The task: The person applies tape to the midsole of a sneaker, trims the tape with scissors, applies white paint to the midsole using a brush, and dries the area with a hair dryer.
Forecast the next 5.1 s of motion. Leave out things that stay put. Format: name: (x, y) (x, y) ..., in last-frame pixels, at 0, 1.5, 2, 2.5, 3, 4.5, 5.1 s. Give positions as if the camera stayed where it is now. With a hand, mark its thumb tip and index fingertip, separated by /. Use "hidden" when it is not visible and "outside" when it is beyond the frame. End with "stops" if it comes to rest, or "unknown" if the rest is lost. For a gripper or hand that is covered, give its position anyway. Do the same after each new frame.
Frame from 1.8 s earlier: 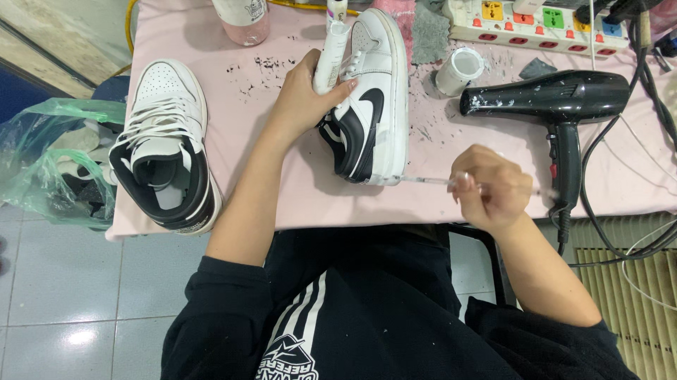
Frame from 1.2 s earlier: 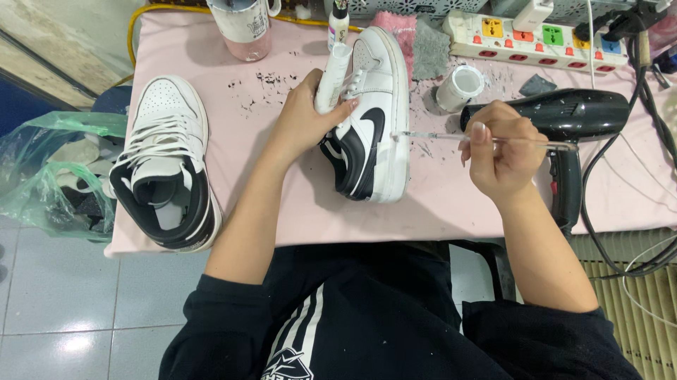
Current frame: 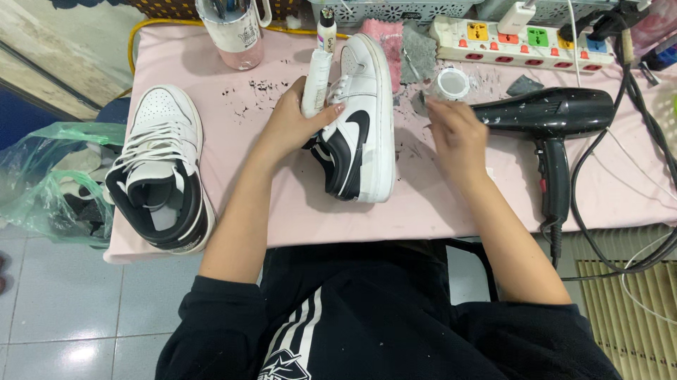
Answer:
black hair dryer: (550, 116) (548, 184) (505, 234) (546, 180) (526, 220) (531, 225) (540, 204)
right hand: (437, 119)/(431, 103) (544, 208)/(578, 178) (558, 217)/(574, 188) (600, 186)/(589, 163) (584, 185)/(607, 158) (584, 195)/(605, 174) (595, 174)/(618, 156)

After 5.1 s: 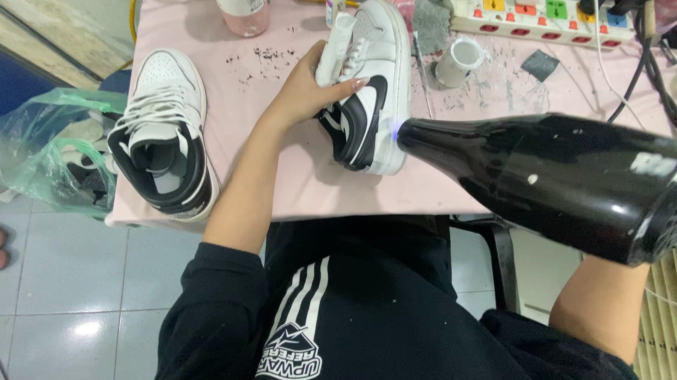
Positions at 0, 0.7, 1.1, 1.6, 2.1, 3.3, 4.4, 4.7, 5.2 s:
black hair dryer: (555, 182) (567, 149) (571, 114) (574, 83) (562, 69) (550, 179) (562, 77) (559, 110) (541, 192)
left hand: (359, 88)/(347, 54) (356, 91)/(343, 57) (354, 86)/(340, 59) (351, 86)/(340, 65) (352, 83)/(339, 69) (346, 78)/(334, 61) (345, 77)/(334, 55) (345, 79)/(332, 60) (345, 76)/(333, 55)
right hand: (615, 150)/(641, 131) (608, 116)/(631, 96) (591, 132)/(603, 113) (590, 113)/(601, 95) (571, 96)/(585, 79) (595, 146)/(606, 124) (581, 96)/(602, 69) (592, 89)/(615, 61) (588, 168)/(605, 146)

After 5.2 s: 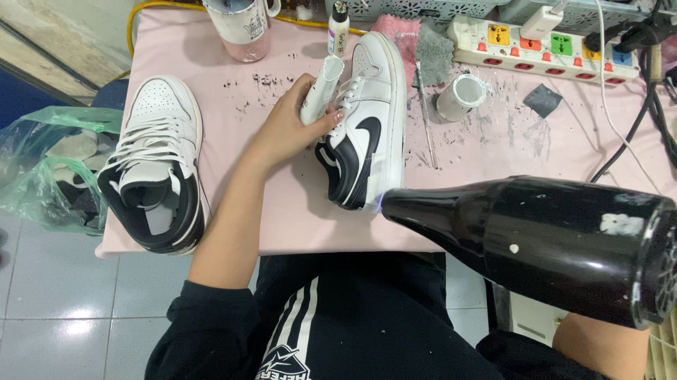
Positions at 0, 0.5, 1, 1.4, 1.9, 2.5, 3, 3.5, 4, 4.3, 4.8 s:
black hair dryer: (540, 241) (561, 197) (560, 126) (547, 202) (561, 181) (604, 119) (574, 132) stops
left hand: (342, 118)/(331, 94) (342, 119)/(331, 94) (343, 119)/(330, 98) (342, 118)/(329, 98) (342, 119)/(330, 96) (337, 120)/(321, 104) (336, 124)/(322, 102) (336, 126)/(323, 102) (336, 126)/(321, 109) stops
right hand: (588, 217)/(606, 197) (603, 164)/(631, 142) (579, 145)/(608, 120) (592, 166)/(623, 143) (595, 160)/(630, 137) (585, 171)/(605, 163) (558, 176)/(587, 167) (437, 181)/(444, 173) (419, 174)/(425, 171) (416, 167)/(426, 164) (412, 185)/(429, 182)

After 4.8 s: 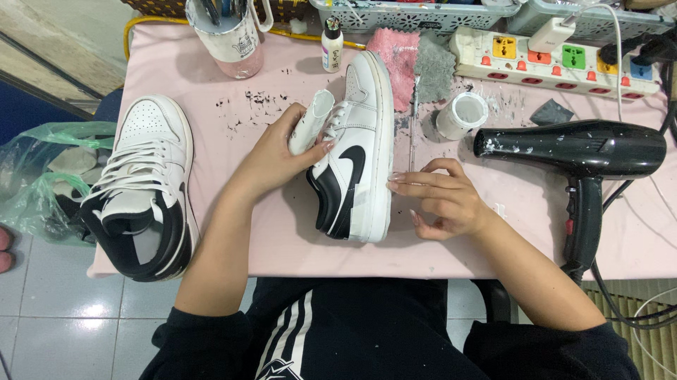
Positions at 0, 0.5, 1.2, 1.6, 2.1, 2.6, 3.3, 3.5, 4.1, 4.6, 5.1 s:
clear-handled paintbrush: (413, 132) (413, 132) (413, 132) (413, 132) (416, 139) (458, 230) outside outside (487, 346) (528, 294) (516, 316)
cut-open white paint tube: (311, 121) (311, 122) (312, 124) (312, 123) (316, 129) (313, 207) (320, 199) (319, 201) (323, 195) (279, 172) (308, 203)
left hand: (330, 149)/(317, 128) (331, 149)/(316, 130) (330, 151)/(314, 131) (330, 151)/(315, 131) (332, 156)/(312, 117) (320, 198)/(313, 179) (320, 195)/(318, 178) (320, 196)/(320, 180) (319, 193)/(320, 174) (300, 188)/(275, 162) (339, 220)/(318, 196)
right hand: (410, 206)/(426, 206) (409, 204)/(423, 204) (414, 204)/(422, 203) (418, 197)/(423, 197) (412, 161)/(423, 137) (469, 217)/(460, 199) (410, 297)/(427, 287) (398, 273)/(418, 278) (533, 256)/(513, 265) (553, 251)/(543, 260) (519, 259)/(527, 264)

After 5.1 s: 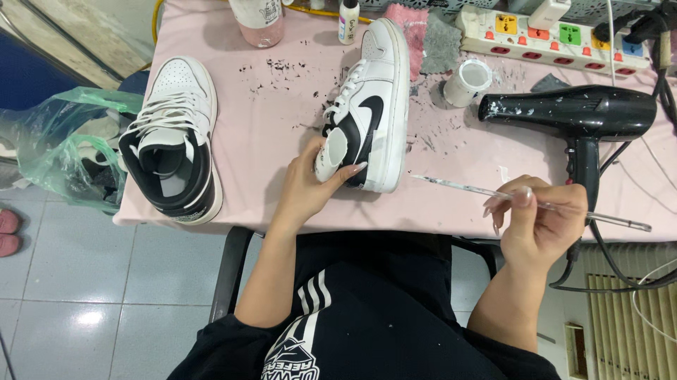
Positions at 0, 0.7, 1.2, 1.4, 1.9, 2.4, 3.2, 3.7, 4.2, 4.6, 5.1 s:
white and black sneaker: (373, 106) (398, 94) (398, 91) (396, 95) (396, 94) (397, 92) (387, 106) (377, 113) (375, 113) (373, 112) (368, 112)
clear-handled paintbrush: (531, 202) (510, 201) (519, 199) (527, 200) (483, 227) (506, 234) (511, 191) (448, 250) (443, 223) (484, 174) (449, 205)
cut-open white paint tube: (331, 154) (358, 94) (358, 89) (356, 95) (345, 91) (344, 82) (337, 115) (323, 136) (317, 144) (314, 143) (308, 145)
left hand: (360, 169)/(340, 149) (387, 121)/(368, 95) (387, 119)/(365, 90) (386, 125)/(364, 98) (382, 120)/(357, 105) (384, 109)/(356, 102) (366, 146)/(350, 117) (352, 162)/(335, 141) (348, 169)/(333, 147) (344, 168)/(330, 147) (337, 171)/(324, 150)
right hand: (528, 189)/(535, 197) (488, 186)/(504, 185) (488, 184)/(499, 190) (498, 183)/(509, 187) (472, 201)/(488, 223) (480, 208)/(486, 221) (497, 171)/(500, 174) (436, 222)/(442, 234) (437, 209)/(445, 212) (469, 164)/(478, 166) (460, 196)/(461, 196)

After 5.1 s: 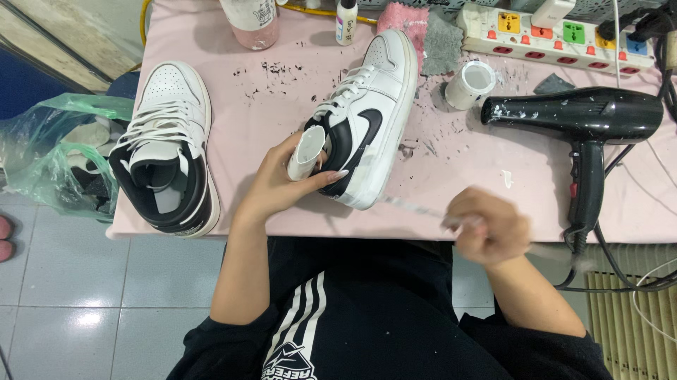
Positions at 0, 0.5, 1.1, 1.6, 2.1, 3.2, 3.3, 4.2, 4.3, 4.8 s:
white and black sneaker: (368, 119) (356, 122) (355, 116) (355, 116) (355, 116) (360, 129) stops
clear-handled paintbrush: (455, 220) (540, 157) (490, 249) (487, 222) (518, 153) (556, 146) (554, 143) (467, 179) (460, 207) (475, 182)
cut-open white paint tube: (307, 153) (295, 160) (325, 192) (335, 192) (304, 149) (287, 118) stops
left hand: (337, 180)/(323, 158) (322, 180)/(310, 152) (332, 183)/(315, 169) (334, 192)/(324, 164) (321, 165)/(299, 142) (323, 149)/(303, 129) stops
right hand: (465, 208)/(466, 208) (562, 149)/(561, 152) (512, 249)/(526, 230) (447, 212)/(461, 204) (566, 123)/(562, 141) (596, 145)/(578, 150) (572, 143)/(562, 152) (471, 175)/(484, 175) (447, 188)/(449, 199) (467, 170)/(473, 172)

